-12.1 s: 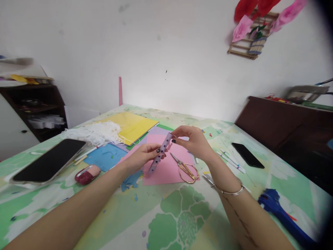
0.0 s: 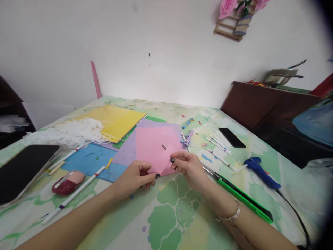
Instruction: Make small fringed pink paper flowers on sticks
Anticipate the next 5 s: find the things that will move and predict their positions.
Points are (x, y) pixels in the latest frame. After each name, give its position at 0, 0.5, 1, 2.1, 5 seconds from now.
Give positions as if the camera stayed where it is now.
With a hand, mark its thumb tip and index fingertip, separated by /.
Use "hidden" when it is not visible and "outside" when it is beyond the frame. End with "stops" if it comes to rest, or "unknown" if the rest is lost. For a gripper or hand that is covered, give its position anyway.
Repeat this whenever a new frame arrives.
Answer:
small pink paper strip: (163, 164) (164, 170) (168, 170) (166, 172) (165, 179)
left hand: (159, 176)/(153, 184) (151, 170)/(153, 171) (133, 149)/(136, 149) (155, 173)/(158, 171) unknown
right hand: (171, 162)/(171, 158) (185, 147)/(172, 151) (175, 160)/(173, 162) (179, 158)/(177, 159) (193, 154)/(187, 149)

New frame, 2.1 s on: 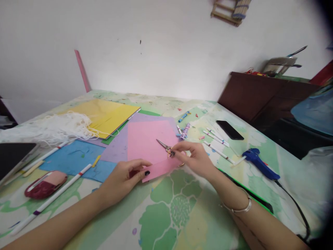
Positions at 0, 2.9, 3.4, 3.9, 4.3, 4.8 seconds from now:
small pink paper strip: (161, 168) (160, 175) stops
white marker with purple band: (215, 138) (215, 138) (215, 138) (214, 133) (212, 130) (210, 125)
right hand: (174, 152)/(171, 153) (190, 148)/(183, 143) (189, 149)/(184, 151) (215, 143)/(212, 138) (211, 143)/(213, 139) (209, 134)/(203, 128)

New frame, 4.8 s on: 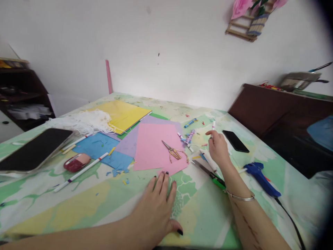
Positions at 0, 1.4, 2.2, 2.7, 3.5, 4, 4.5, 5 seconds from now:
small pink paper strip: (175, 168) (175, 168) (175, 168) (175, 168) (163, 173) (163, 171) stops
white marker with purple band: (213, 133) (182, 169) (190, 172) (186, 158) (180, 162) (180, 161) (184, 164) (184, 162)
left hand: (185, 229)/(175, 183) (169, 179)/(169, 179) (176, 179)/(164, 200) (175, 214)/(176, 213) (166, 205)/(166, 210) (165, 201)/(167, 209) (164, 201)/(167, 208) (167, 199)/(167, 204)
right hand: (211, 141)/(206, 135) (174, 164)/(174, 175) (184, 171)/(183, 181) (179, 157)/(176, 159) (166, 168)/(171, 167) (167, 167)/(173, 166) (168, 164)/(177, 169) (167, 160)/(174, 167)

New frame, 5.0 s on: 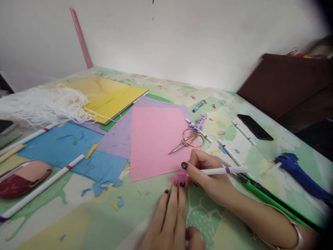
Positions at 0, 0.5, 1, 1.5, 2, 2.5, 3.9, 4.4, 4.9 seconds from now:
white marker with purple band: (217, 171) (212, 174) stops
left hand: (188, 225)/(189, 235) (194, 247)/(189, 238) outside/(187, 238) outside/(187, 239) outside/(187, 237) outside/(188, 238) outside/(188, 238) outside/(188, 241) outside/(188, 238)
right hand: (182, 164)/(194, 173) (180, 173)/(193, 177) (182, 173)/(196, 177) (182, 171)/(200, 179) (182, 172)/(200, 181) (181, 172)/(198, 180) (182, 173)/(200, 180) (183, 174)/(201, 181) (182, 176)/(201, 183)

